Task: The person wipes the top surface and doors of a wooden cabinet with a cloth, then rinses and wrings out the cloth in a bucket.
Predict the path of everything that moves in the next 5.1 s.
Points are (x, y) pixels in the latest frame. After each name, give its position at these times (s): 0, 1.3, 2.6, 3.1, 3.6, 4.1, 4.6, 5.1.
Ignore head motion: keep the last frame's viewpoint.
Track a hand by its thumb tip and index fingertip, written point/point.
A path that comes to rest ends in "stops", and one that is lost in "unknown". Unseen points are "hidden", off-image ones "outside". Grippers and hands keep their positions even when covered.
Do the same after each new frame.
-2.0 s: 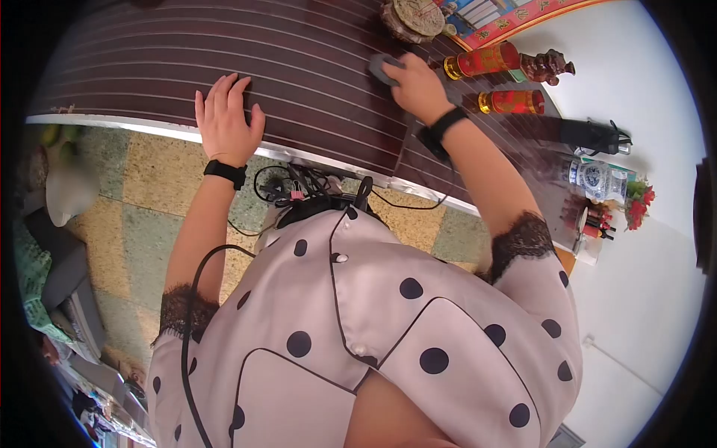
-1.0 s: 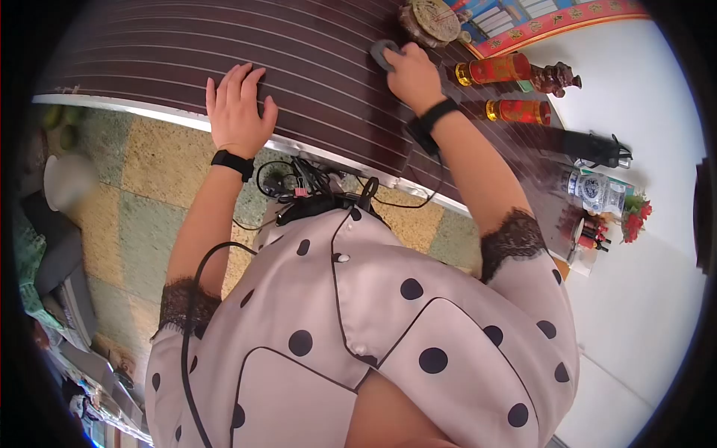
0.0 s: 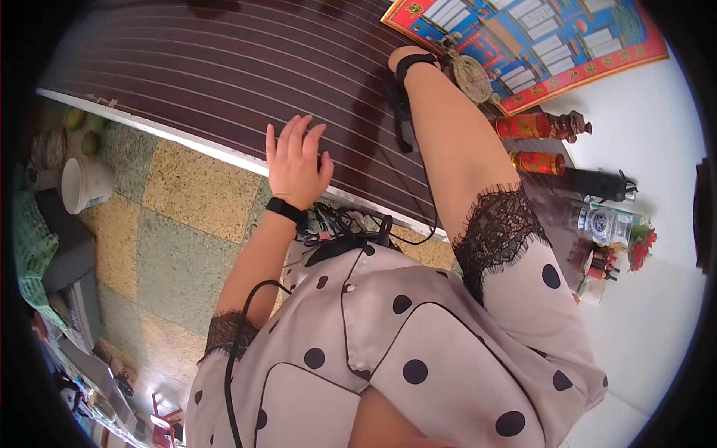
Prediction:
gray cleaning cloth: hidden (357, 55) (359, 59) (347, 7) outside outside (410, 148) (338, 87)
left hand: (322, 152)/(322, 125) (221, 126)/(209, 100) (192, 102)/(181, 80) (188, 101)/(180, 80) (188, 103)/(180, 82) (186, 104)/(179, 84) (192, 105)/(184, 85) (192, 104)/(186, 85)
right hand: (401, 58)/(405, 60) (370, 68)/(360, 59) (377, 66)/(362, 58) (356, 18)/(350, 10) (350, 8)/(358, 3) (330, 6)/outside (395, 173)/(383, 149) (344, 107)/(340, 87)

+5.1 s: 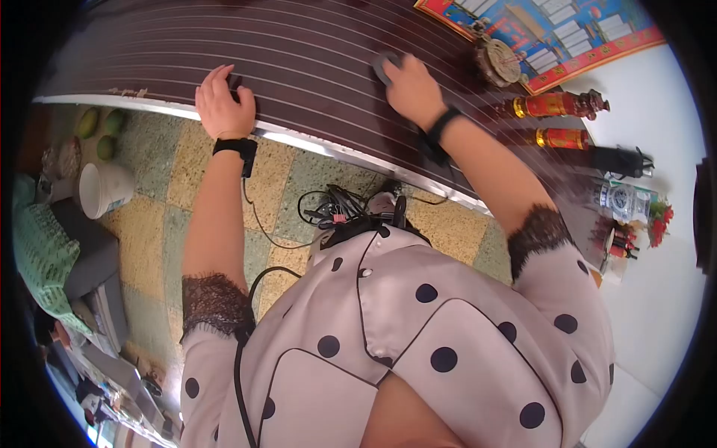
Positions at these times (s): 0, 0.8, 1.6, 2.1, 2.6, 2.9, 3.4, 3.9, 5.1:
gray cleaning cloth: (385, 67) (531, 198) (542, 231) (501, 213) (460, 361) (412, 375) (454, 357) (562, 281) (573, 255)
left hand: (238, 85)/(231, 66) (236, 84)/(227, 63) (338, 115)/(339, 87) (327, 125)/(324, 97) (469, 220)/(484, 202) (554, 271)/(570, 267) (582, 284)/(591, 283) (577, 272)/(588, 268) (576, 267)/(584, 262)
right hand: (393, 86)/(388, 68) (527, 205)/(529, 199) (534, 231)/(536, 229) (494, 221)/(498, 214) (461, 361)/(458, 360) (412, 374)/(408, 374) (459, 355)/(450, 357) (565, 283)/(561, 279) (574, 257)/(573, 255)

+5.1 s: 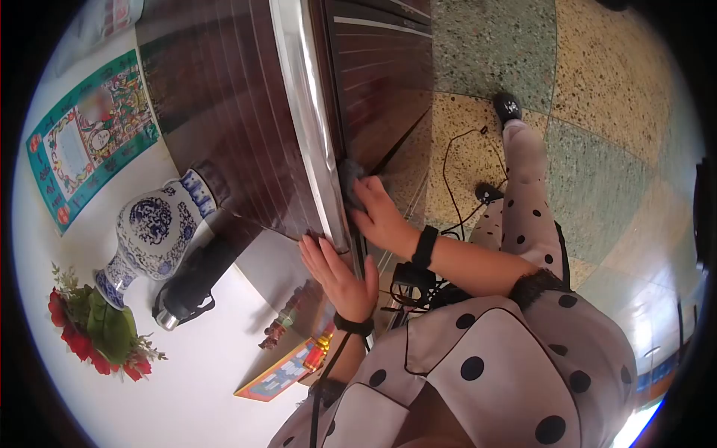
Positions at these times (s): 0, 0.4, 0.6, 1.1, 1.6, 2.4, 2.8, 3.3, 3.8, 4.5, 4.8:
gray cleaning cloth: (352, 183) (337, 70) (341, 108) (350, 180) (346, 130) (350, 93) (352, 72) (450, 271) (485, 286) (535, 210) (493, 243)
left hand: (369, 258)/(325, 238) (362, 258)/(320, 237) (362, 257)/(319, 237) (367, 260)/(325, 245) (363, 261)/(322, 241) (366, 263)/(322, 238) (367, 261)/(324, 241) (336, 317)/(291, 311) (468, 318)/(460, 278) (501, 254)/(501, 242) (458, 268)/(448, 256)
right hand: (355, 210)/(352, 180) (330, 94)/(334, 71) outside (353, 200)/(352, 180) (350, 162)/(345, 127) outside (342, 102)/(342, 78) (464, 272)/(442, 264) (509, 275)/(483, 272) (581, 176)/(548, 182) (514, 222)/(500, 212)

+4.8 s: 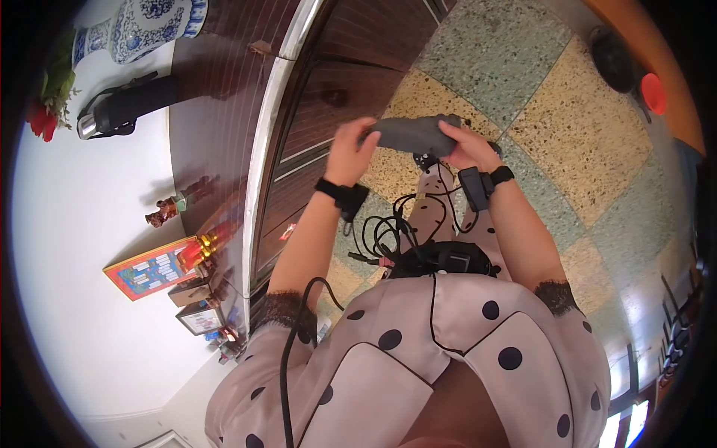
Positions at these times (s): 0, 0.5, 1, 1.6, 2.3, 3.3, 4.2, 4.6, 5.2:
gray cleaning cloth: (414, 133) (345, 88) (333, 72) (322, 97) (330, 34) (333, 69) (324, 80) (280, 168) (344, 42)
left hand: (375, 135)/(370, 124) (253, 145)/(232, 130) (255, 144)/(235, 130) stops
right hand: (441, 122)/(430, 120) (326, 99)/(332, 92) (320, 83)/(327, 76) (308, 110)/(316, 104) (328, 39)/(339, 32) (310, 75)/(322, 71) (303, 91)/(312, 79) (276, 179)/(279, 170) (319, 54)/(320, 51)

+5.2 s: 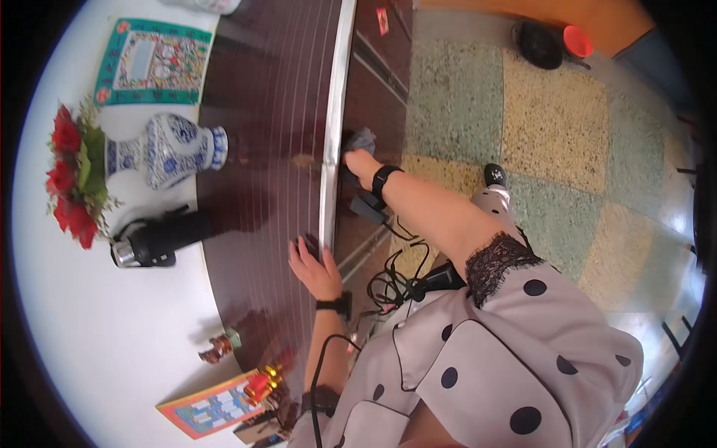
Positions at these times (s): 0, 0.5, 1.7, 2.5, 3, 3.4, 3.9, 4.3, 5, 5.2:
gray cleaning cloth: (358, 143) (369, 34) outside outside outside outside outside outside outside outside
left hand: (324, 250)/(300, 239) (323, 171)/(294, 156) outside outside outside outside outside unknown
right hand: (343, 159)/(341, 158) (361, 33)/(353, 38) outside outside outside outside outside outside outside outside

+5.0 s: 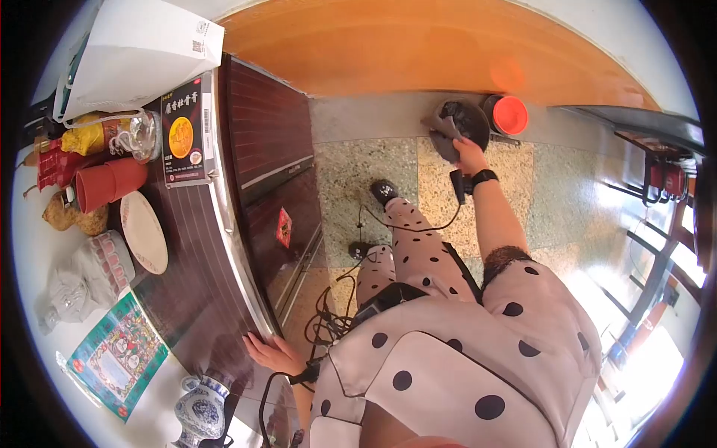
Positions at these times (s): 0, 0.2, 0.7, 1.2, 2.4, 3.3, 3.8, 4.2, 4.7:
gray cleaning cloth: (447, 132) (436, 136) (413, 160) (391, 169) (259, 161) (244, 88) (244, 91) (249, 97) (269, 103)
left hand: (274, 337)/(249, 335) (273, 337)/(249, 335) (275, 337)/(250, 334) (278, 337)/(247, 334) (267, 281)/(234, 270) (262, 285)/(234, 274) stops
right hand: (451, 140)/(448, 135) (459, 144)/(449, 133) (405, 159)/(405, 152) (378, 169)/(382, 169) (252, 172)/(254, 168) (250, 64)/(243, 63) (252, 78)/(248, 82) (253, 85)/(244, 87) (265, 92)/(264, 95)

